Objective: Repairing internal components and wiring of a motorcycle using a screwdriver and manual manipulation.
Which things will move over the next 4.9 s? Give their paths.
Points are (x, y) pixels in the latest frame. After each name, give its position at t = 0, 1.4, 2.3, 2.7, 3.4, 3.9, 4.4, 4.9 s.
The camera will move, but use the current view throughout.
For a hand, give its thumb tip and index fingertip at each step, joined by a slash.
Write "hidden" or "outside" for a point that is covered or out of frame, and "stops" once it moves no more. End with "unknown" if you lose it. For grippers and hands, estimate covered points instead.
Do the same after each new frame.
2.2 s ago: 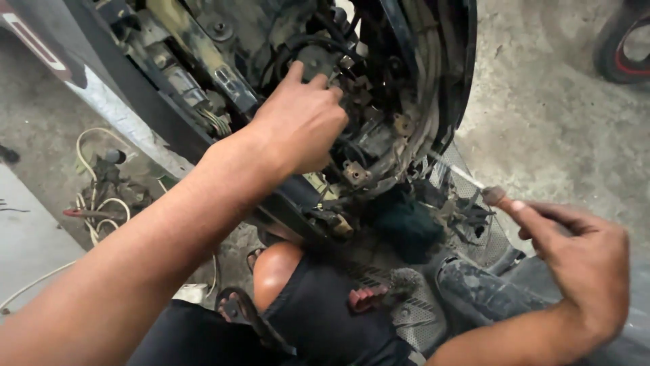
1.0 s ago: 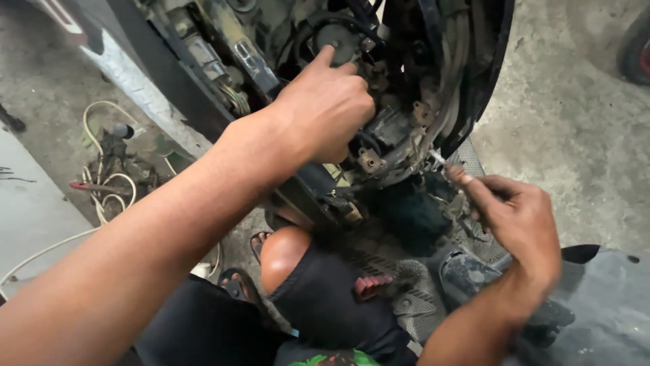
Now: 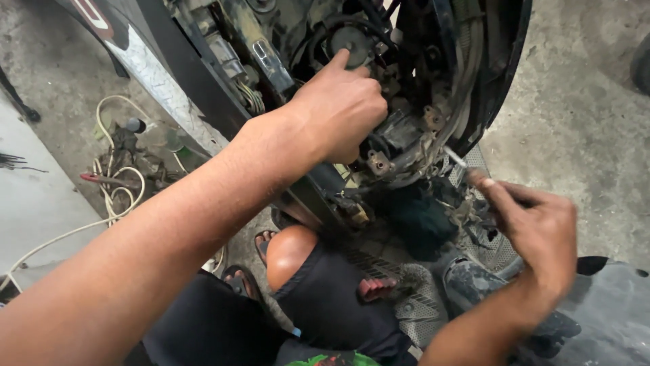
screwdriver with orange and black handle: (474, 175) (456, 179) (454, 182) (470, 176) (469, 171) (469, 173) (469, 175) (455, 183)
right hand: (480, 182)/(489, 182) (470, 191)/(473, 187) (472, 191)/(471, 188) (483, 186)/(483, 188) (477, 181)/(478, 187) (482, 183)/(488, 185) (485, 185)/(484, 184) (468, 189)/(461, 189)

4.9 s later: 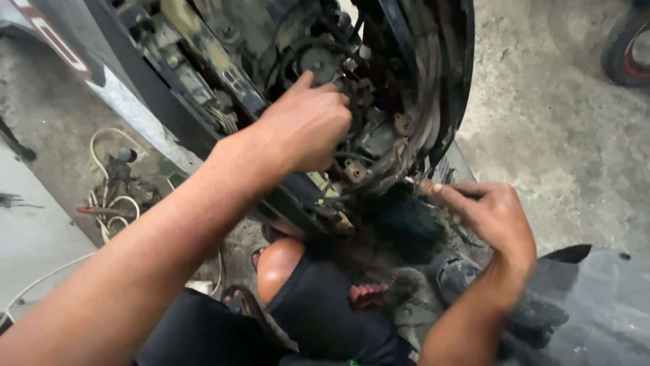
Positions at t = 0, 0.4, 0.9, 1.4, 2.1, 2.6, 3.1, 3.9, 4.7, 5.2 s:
screwdriver with orange and black handle: (425, 186) (436, 178) (441, 172) (436, 175) (432, 177) (438, 177) (424, 189) (432, 173) (442, 172) (437, 175)
right hand: (436, 191)/(432, 191) (448, 180)/(450, 184) (449, 179)/(456, 180) (447, 185)/(450, 184) (447, 182)/(447, 181) (449, 183)/(450, 185) (436, 191)/(435, 193) (443, 178)/(443, 178) (452, 178)/(450, 177) (446, 185)/(449, 183)

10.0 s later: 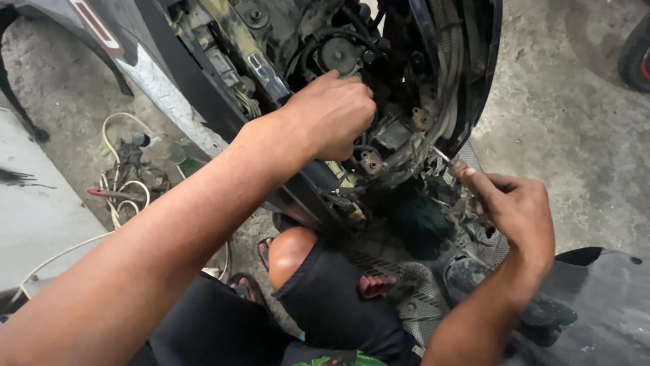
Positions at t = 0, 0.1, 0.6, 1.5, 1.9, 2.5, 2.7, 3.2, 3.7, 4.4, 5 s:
screwdriver with orange and black handle: (457, 167) (458, 166) (465, 163) (440, 179) (465, 170) (457, 165) (457, 163) (449, 169) (499, 197) (490, 181) (543, 109)
left hand: (339, 137)/(344, 131) (340, 136)/(345, 130) (340, 141)/(343, 130) (334, 132)/(337, 133) (333, 131)/(337, 133) (332, 129)/(334, 133) (334, 131)/(338, 133) (334, 130)/(338, 129) (337, 129)/(349, 122) (408, 159)/(407, 151) (168, 277)/(168, 229)
right hand: (470, 173)/(464, 174) (469, 170)/(464, 171) (467, 166)/(474, 173) (454, 181)/(453, 184) (471, 172)/(474, 179) (469, 168)/(466, 170) (469, 166)/(469, 171) (459, 174)/(455, 182) (508, 203)/(516, 202) (518, 191)/(518, 172) (535, 113)/(547, 115)

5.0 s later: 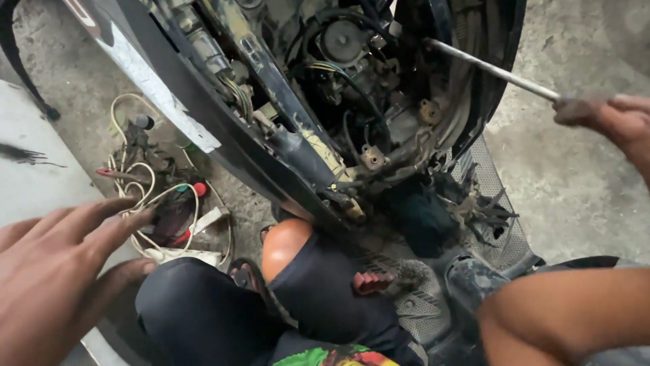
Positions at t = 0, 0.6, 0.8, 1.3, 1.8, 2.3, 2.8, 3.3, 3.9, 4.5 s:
screwdriver with orange and black handle: (569, 106) (460, 91) (452, 86) (440, 102) (433, 101) (429, 107) (516, 106) (523, 154) (469, 79) (440, 91)
left hand: (156, 266)/(159, 217) (374, 52)/(367, 27) (371, 108)/(369, 81) (365, 97)/(355, 99) (358, 92)/(349, 95) (339, 88)/(338, 94) (355, 86)/(338, 90) (365, 98)/(364, 96) (358, 103)/(346, 105) (354, 99)/(340, 98)
right hand: (559, 110)/(574, 113) (460, 97)/(506, 99) (452, 86)/(495, 100) (436, 101)/(474, 120) (426, 106)/(473, 133) (426, 101)/(467, 129) (539, 111)/(545, 94) (534, 165)/(519, 157) (472, 78)/(488, 69) (467, 89)/(486, 103)

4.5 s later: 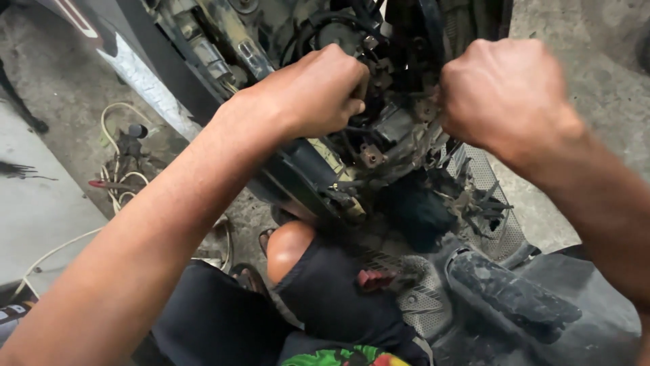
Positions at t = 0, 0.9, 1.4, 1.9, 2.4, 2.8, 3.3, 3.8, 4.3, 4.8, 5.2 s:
screwdriver with orange and black handle: (438, 97) (435, 94) (418, 103) (436, 98) (450, 97) (536, 82) (494, 185) (468, 162) (464, 171) (518, 181) (528, 166)
left hand: (355, 108)/(342, 107) (356, 111)/(346, 109) (361, 113)/(346, 99) (321, 68)/(336, 67) (343, 78)/(334, 78) (338, 85)/(337, 91) (373, 108)/(344, 94) (371, 111)/(342, 93) (371, 110)/(349, 91) (370, 108)/(356, 88) (381, 113)/(382, 84)
right hand: (464, 94)/(482, 107) (463, 88)/(479, 101) (443, 102)/(454, 112) (461, 95)/(470, 105) (481, 99)/(486, 100) (521, 93)/(530, 74) (490, 191)/(495, 182) (464, 163)/(473, 165) (467, 171)/(472, 168) (530, 212)/(537, 175) (569, 163)/(619, 170)

